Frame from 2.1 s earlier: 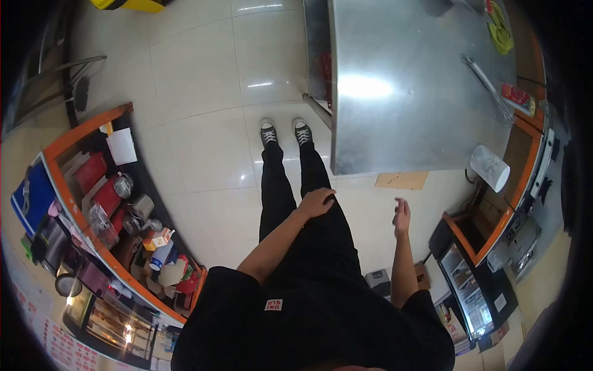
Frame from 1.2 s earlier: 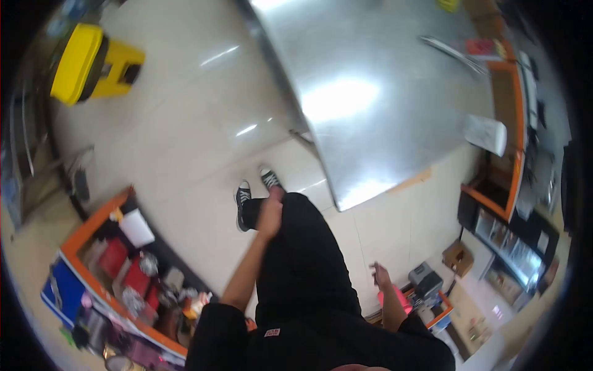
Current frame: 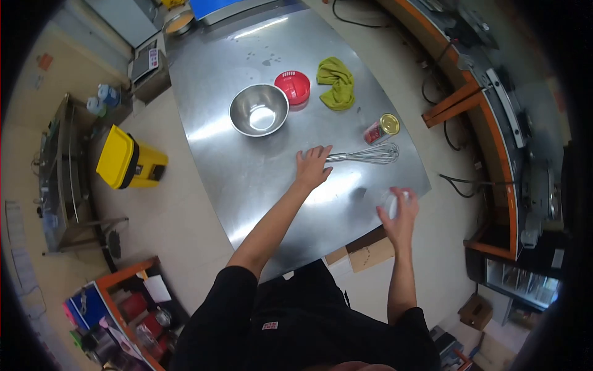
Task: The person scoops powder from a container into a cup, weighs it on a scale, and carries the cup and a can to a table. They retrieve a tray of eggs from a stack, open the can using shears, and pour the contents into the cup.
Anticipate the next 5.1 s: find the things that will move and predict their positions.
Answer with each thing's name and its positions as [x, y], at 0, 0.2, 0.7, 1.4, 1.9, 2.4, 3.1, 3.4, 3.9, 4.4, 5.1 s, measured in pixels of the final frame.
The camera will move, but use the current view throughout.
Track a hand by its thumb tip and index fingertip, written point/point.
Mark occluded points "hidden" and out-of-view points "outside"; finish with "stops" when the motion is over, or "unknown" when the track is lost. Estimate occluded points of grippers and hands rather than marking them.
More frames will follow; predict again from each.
metal whisk: [363, 155] [357, 162] [311, 163] [311, 119] [303, 140] stops
clear plastic jar: [390, 204] [425, 175] [350, 166] [343, 142] stops
white jar lid: [397, 204] [435, 177] [398, 155] [349, 132] stops
gold-topped can: [382, 129] [382, 129] [382, 129] [382, 131] [370, 255] [408, 315] [443, 274] [458, 239] [427, 281] [452, 258] [401, 332]
metal shears: hidden hidden hidden hidden hidden hidden [516, 165] [516, 165] [516, 165] [498, 173] [457, 189]
left hand: [329, 166]/[329, 150] [324, 177]/[326, 166] [294, 203]/[291, 190] [302, 171]/[298, 152] [367, 276]/[372, 242] [409, 327]/[417, 309] [449, 275]/[447, 271] [464, 243]/[460, 233] [429, 269]/[419, 268] [457, 253]/[447, 253] [404, 326]/[396, 327]
right hand: [383, 208]/[396, 187] [419, 181]/[433, 157] [350, 175]/[350, 150] [377, 139]/[388, 120] [369, 262]/[381, 239] [422, 331]/[422, 324] [481, 280]/[480, 277] [495, 249]/[492, 246] [510, 168]/[509, 168] [509, 164]/[509, 166] [463, 200]/[460, 195]

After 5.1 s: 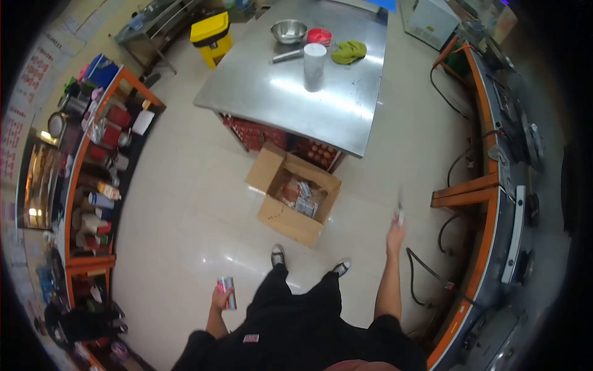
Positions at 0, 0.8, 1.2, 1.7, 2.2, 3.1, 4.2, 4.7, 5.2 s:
gold-topped can: [226, 293] [261, 266] [336, 297] [412, 344] outside stops
metal shears: [400, 208] [355, 107] [355, 107] hidden hidden hidden hidden hidden hidden
left hand: [234, 288]/[229, 285] [269, 265]/[267, 258] [344, 290]/[339, 287] [407, 350]/[413, 341] outside/[453, 369] outside/[448, 370] [466, 370]/outside outside outside
right hand: [398, 223]/[400, 217] [367, 342]/[368, 338] outside outside unknown

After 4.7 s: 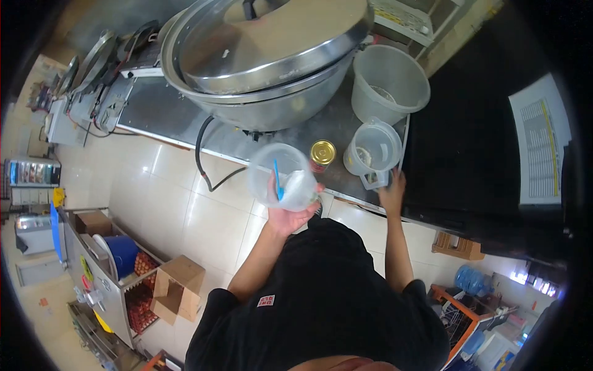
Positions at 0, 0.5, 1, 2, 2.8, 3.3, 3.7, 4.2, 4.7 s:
clear powder container: [282, 177] [324, 202] [307, 193] [323, 181] [308, 177] [299, 177] [303, 184] [319, 179] [318, 175]
green-rimmed lid: [410, 178] [387, 179] stops
blue measuring scoop: [277, 180] [316, 200] [312, 185] [326, 194] [402, 142] [393, 146] [350, 175] [315, 188] [324, 182]
left hand: [273, 174]/[307, 170] [292, 176]/[320, 172] [276, 172]/[307, 166] [296, 165]/[307, 157] [273, 166]/[293, 161] [263, 170]/[285, 163] [265, 168]/[290, 158] [289, 164]/[300, 157] [292, 160]/[302, 154]
right hand: [383, 178]/[395, 168] [346, 209]/[344, 198] [341, 206]/[340, 194] [350, 196]/[345, 191] [420, 158]/[417, 152] [407, 164]/[407, 156] [381, 184]/[375, 175] [341, 185]/[334, 180] [347, 181]/[341, 177]

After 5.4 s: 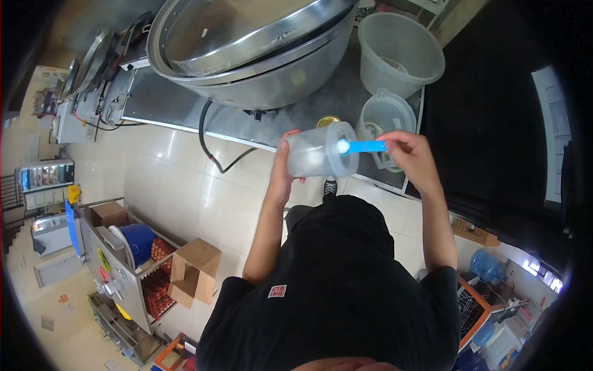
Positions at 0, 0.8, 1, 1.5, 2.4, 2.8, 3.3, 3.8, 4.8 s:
gold-topped can: [327, 122] [327, 122] [327, 122] [327, 122] [327, 122] [327, 122] [327, 122] [317, 150] [251, 363]
clear powder container: [322, 152] [309, 148] [316, 149] [317, 166] [346, 158] [434, 49] hidden hidden hidden
green-rimmed lid: [394, 162] [394, 162] [394, 162] [399, 160] [380, 150] [487, 40] hidden hidden hidden
blue measuring scoop: [361, 147] [403, 122] [354, 139] [308, 167] [333, 162] [433, 58] hidden hidden hidden
left hand: [282, 141]/[299, 132] [265, 144]/[293, 139] [275, 144]/[304, 140] [285, 155]/[316, 155] [298, 176]/[313, 138] [380, 138]/[344, 82] [319, 152]/[294, 134] [330, 146]/[314, 131] [251, 365]/[245, 352]
right hand: [387, 145]/[379, 142] [427, 134]/[425, 125] [414, 133]/[408, 120] [389, 168]/[404, 148] [366, 197]/[358, 128] [481, 47]/[482, 14] unknown

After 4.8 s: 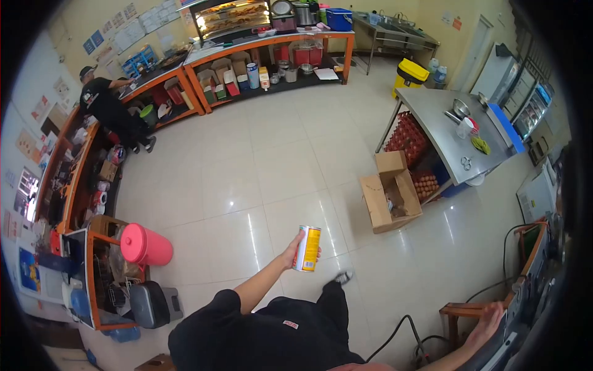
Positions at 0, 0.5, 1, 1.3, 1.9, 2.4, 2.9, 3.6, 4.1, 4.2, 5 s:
clear plastic jar: [464, 129] [464, 129] [464, 129] [467, 127] [397, 82] [305, 38] [267, 28] [244, 29] [247, 31] [251, 30] [321, 35]
white jar lid: [468, 123] [468, 123] [468, 123] [470, 122] [404, 74] [308, 31] [268, 20] [245, 22] [251, 24] [255, 22] [334, 16]
gold-topped can: [307, 249] [281, 231] [285, 150] [298, 96] [296, 95] [263, 53] [250, 34] stops
left hand: [300, 230]/[319, 240] [281, 215]/[282, 221] [291, 141]/[288, 144] [305, 93]/[301, 94] [302, 89]/[296, 97] [267, 48]/[262, 51] [254, 30]/[248, 32] [229, 44]/[227, 43] [239, 27]/[242, 29] [245, 25]/[248, 27] [325, 26]/[326, 28]
right hand: [497, 313]/[499, 303] [464, 150]/[463, 151] [462, 129]/[470, 134] [465, 121]/[474, 116] [399, 74]/[403, 71] [306, 31]/[306, 28] [267, 22]/[264, 20] [242, 24]/[243, 22] [247, 24]/[250, 23] [252, 21]/[256, 21] [333, 12]/[341, 15]

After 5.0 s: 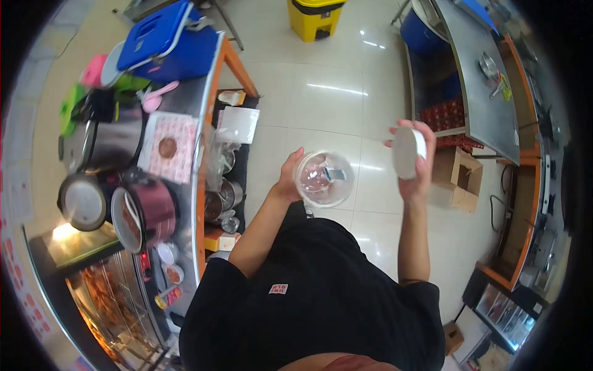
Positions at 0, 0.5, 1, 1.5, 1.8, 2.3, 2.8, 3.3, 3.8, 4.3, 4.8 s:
clear plastic jar: [322, 178] [383, 40] outside outside outside outside outside outside outside stops
white jar lid: [409, 153] [405, 14] outside outside outside outside outside outside stops
powder-coated blue scoop: [335, 173] [394, 38] outside outside outside outside outside outside outside outside outside
left hand: [301, 149]/[332, 159] [367, 11]/[392, 33] outside outside outside outside outside outside outside stops
right hand: [420, 158]/[415, 119] [413, 25]/[410, 19] outside outside outside outside outside outside outside outside outside

